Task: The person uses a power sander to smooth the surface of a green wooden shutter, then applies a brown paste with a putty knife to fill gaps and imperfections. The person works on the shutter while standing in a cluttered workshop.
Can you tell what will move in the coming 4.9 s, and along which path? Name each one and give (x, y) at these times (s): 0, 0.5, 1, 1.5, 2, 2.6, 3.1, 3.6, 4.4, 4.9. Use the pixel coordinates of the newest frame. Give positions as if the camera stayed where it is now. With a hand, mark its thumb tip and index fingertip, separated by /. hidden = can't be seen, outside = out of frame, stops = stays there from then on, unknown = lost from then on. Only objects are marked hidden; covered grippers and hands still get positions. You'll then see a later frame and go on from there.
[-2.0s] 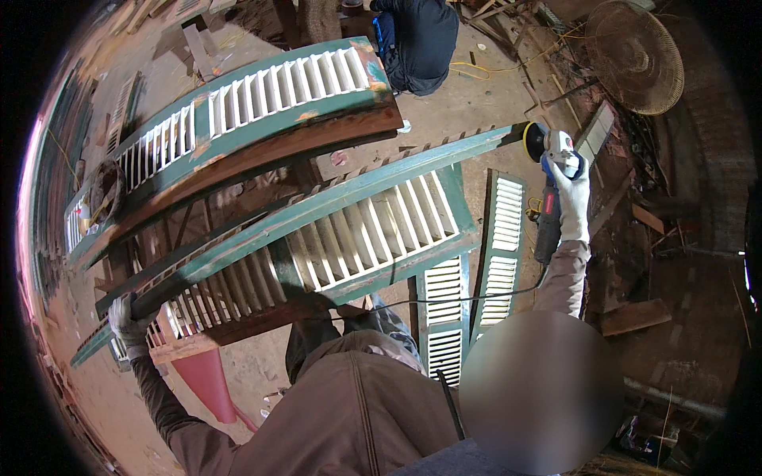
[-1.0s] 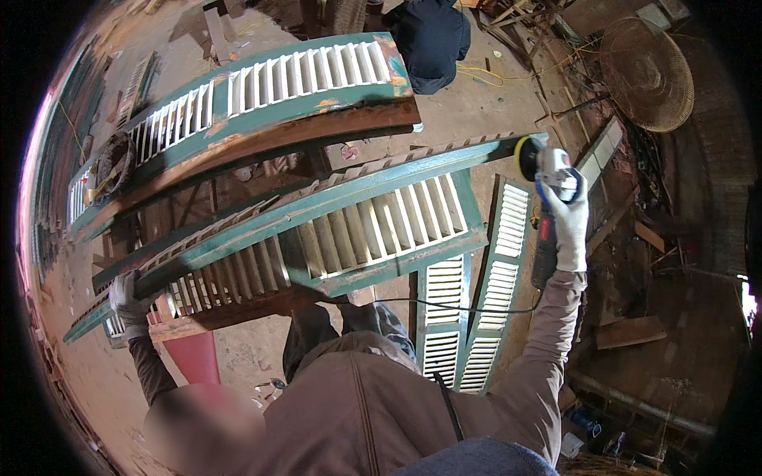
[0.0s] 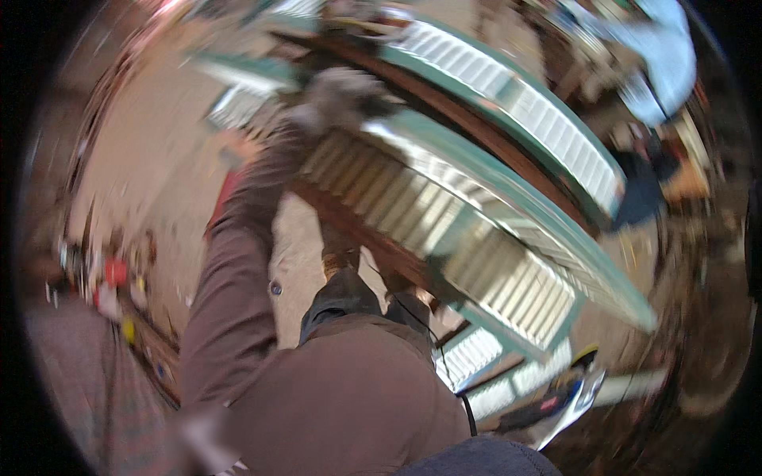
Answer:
power sander with yellow disc: (562, 396) (490, 364) (394, 335) (267, 182) (215, 74) (232, 77) (309, 146) (202, 84) (174, 58) (174, 62)
green louvered wooden shutter: (476, 178) (351, 102) (307, 92) (273, 81) (233, 69) (249, 74) (243, 75) (224, 74) (195, 79) (198, 76)
left hand: (357, 104)/(361, 87) (355, 102)/(357, 67) (279, 82)/(280, 53) (222, 67)/(219, 43) (216, 71)/(212, 52) (213, 74)/(210, 53) (209, 73)/(208, 49) (209, 77)/(211, 59) (210, 69)/(210, 57) (210, 71)/(211, 56)
right hand: (585, 371)/(595, 370) (489, 344)/(518, 345) (403, 322)/(447, 333) (261, 174)/(291, 161) (202, 89)/(226, 66) (217, 89)/(246, 70) (302, 123)/(340, 127) (193, 95)/(212, 72) (165, 72)/(181, 47) (167, 75)/(181, 52)

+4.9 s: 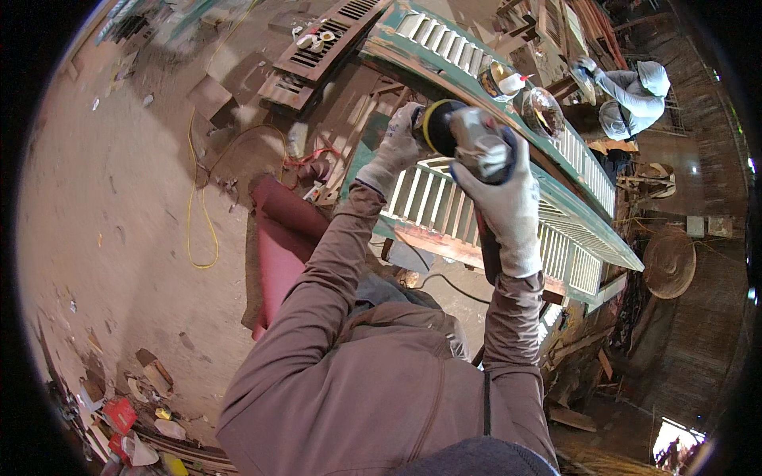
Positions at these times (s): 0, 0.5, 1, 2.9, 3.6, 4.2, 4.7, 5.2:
power sander with yellow disc: (479, 143) (555, 226) (535, 278) (538, 211) (532, 239) (461, 193) (530, 283) (496, 358)
green louvered wooden shutter: (548, 202) (529, 174) (537, 195) (539, 199) (525, 195) (532, 193) (554, 204) (548, 206)
left hand: (442, 145)/(428, 112) (440, 143)/(431, 110) (390, 103)/(392, 89) (392, 133)/(371, 118) (353, 123)/(360, 107) (381, 109)/(377, 94) (364, 98)/(369, 85) (349, 81)/(358, 93)
right hand: (458, 167)/(502, 133) (551, 223)/(569, 216) (533, 273)/(549, 262) (515, 231)/(546, 208) (501, 250)/(544, 235) (439, 215)/(485, 188) (527, 278)/(542, 282) (516, 361)/(513, 358)

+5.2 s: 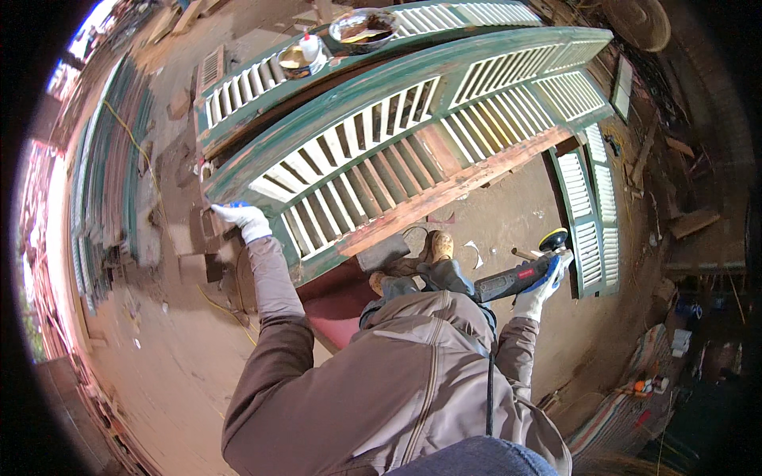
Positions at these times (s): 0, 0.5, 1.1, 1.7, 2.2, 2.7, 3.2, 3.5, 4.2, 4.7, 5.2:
power sander with yellow disc: (532, 271) (518, 290) (542, 272) (558, 176) (489, 137) (490, 130) stops
green louvered wooden shutter: (446, 86) (444, 88) (437, 84) (424, 95) (442, 91) (419, 96) (501, 54) (507, 63) (468, 59) (430, 66) (437, 64)
bowl of brown paste: (364, 29) (364, 29) (364, 29) (364, 29) (364, 29) (364, 29) (364, 29) (364, 29) (364, 29) (351, 35) outside
left hand: (206, 205)/(219, 203) (203, 183)/(202, 177) (212, 168)/(208, 178) (267, 132)/(259, 149) (284, 126)/(278, 143) (280, 119)/(275, 131) (447, 82)/(430, 53) (441, 90)/(427, 67) (442, 57)/(422, 53) (460, 36)/(446, 47) (429, 18)/(409, 12)
right hand: (558, 256)/(557, 252) (554, 281)/(542, 280) (568, 265)/(556, 263) (570, 161)/(563, 162) (495, 112)/(508, 118) (538, 58)/(562, 34) (560, 47)/(541, 33) (561, 51)/(550, 44) (546, 39)/(527, 32) (377, 30)/(378, 43) outside

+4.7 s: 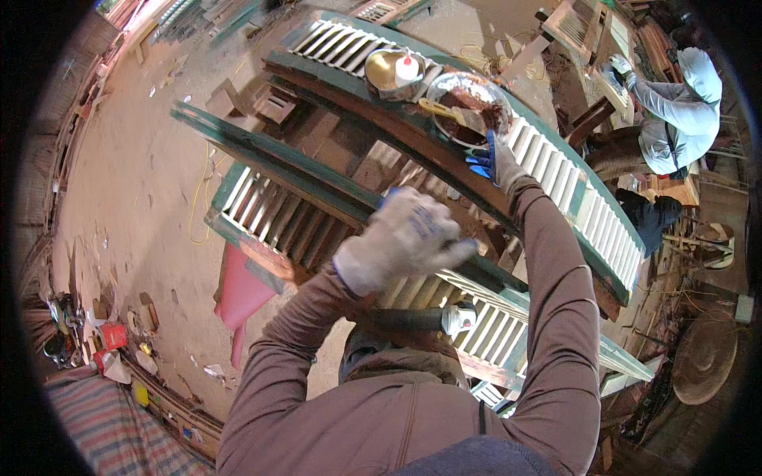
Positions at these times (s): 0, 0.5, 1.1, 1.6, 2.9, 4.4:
green louvered wooden shutter: (399, 238) (490, 265) stops
bowl of brown paste: (468, 108) (544, 103) (495, 161) (519, 190) (496, 176) (560, 226)
yellow-handled putty knife: (450, 113) (450, 113) (450, 113) (505, 207) (554, 426) (593, 370)
left hand: (472, 253)/(447, 242) (477, 197)/(481, 163) (445, 181)/(462, 139) (477, 174)/(470, 161) (446, 173)/(453, 135) (533, 228)/(545, 204)
right hand: (496, 131)/(485, 142) (579, 151)/(573, 149) (539, 191)/(544, 148) (509, 203)/(509, 177) (571, 413)/(586, 406) (606, 372)/(617, 364)

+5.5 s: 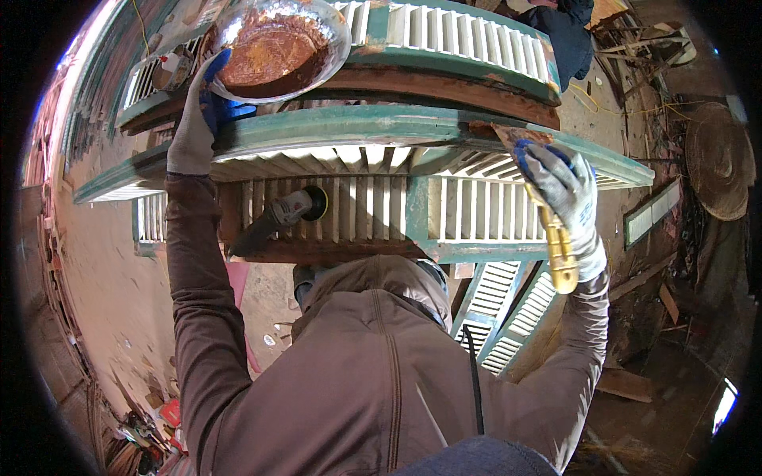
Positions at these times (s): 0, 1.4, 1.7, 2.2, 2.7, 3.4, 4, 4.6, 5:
yellow-handled putty knife: (542, 202) (528, 206) (476, 199) (489, 208) (500, 206) (479, 215) (433, 206) (445, 204) (480, 224)
left hand: (207, 72)/(229, 53) (201, 69)/(226, 50) (201, 71)/(226, 49) (205, 76)/(225, 56) (202, 78)/(222, 58) (203, 91)/(214, 68) (217, 88)/(220, 58) stops
right hand: (529, 187)/(522, 159) (517, 187)/(503, 164) (471, 190)/(454, 160) (481, 195)/(464, 166) (494, 194)/(485, 166) (482, 181)/(492, 146) (439, 181)/(449, 143) (444, 172)/(461, 139) (473, 205)/(467, 175)

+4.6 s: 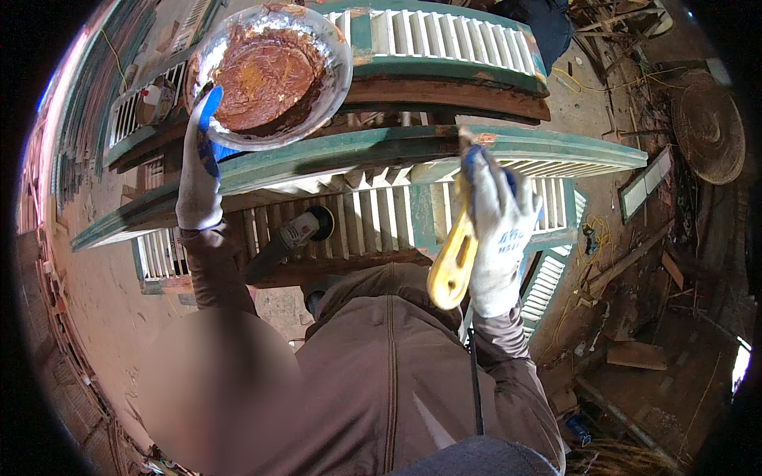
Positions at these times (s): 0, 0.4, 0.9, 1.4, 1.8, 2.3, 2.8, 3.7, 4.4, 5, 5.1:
yellow-handled putty knife: (462, 220) (494, 233) (525, 208) (515, 219) (526, 212) (537, 223) (555, 215) (575, 210) (538, 191) (554, 168) (547, 163)
left hand: (218, 127)/(215, 90) (217, 126)/(214, 92) (204, 116)/(213, 86) (218, 130)/(208, 94) (219, 130)/(209, 93) (222, 127)/(213, 89) (218, 126)/(207, 91) (209, 119)/(214, 88) (202, 119)/(212, 91) (211, 118)/(207, 86) (213, 119)/(209, 85)
right hand: (457, 189)/(472, 156) (485, 215)/(478, 188) (515, 201)/(507, 184) (503, 208)/(489, 186) (513, 198)/(502, 179) (525, 206)/(514, 182) (541, 200)/(532, 178) (563, 193)/(555, 176) (527, 184)/(517, 171) (541, 186)/(533, 159) (535, 181)/(528, 154)

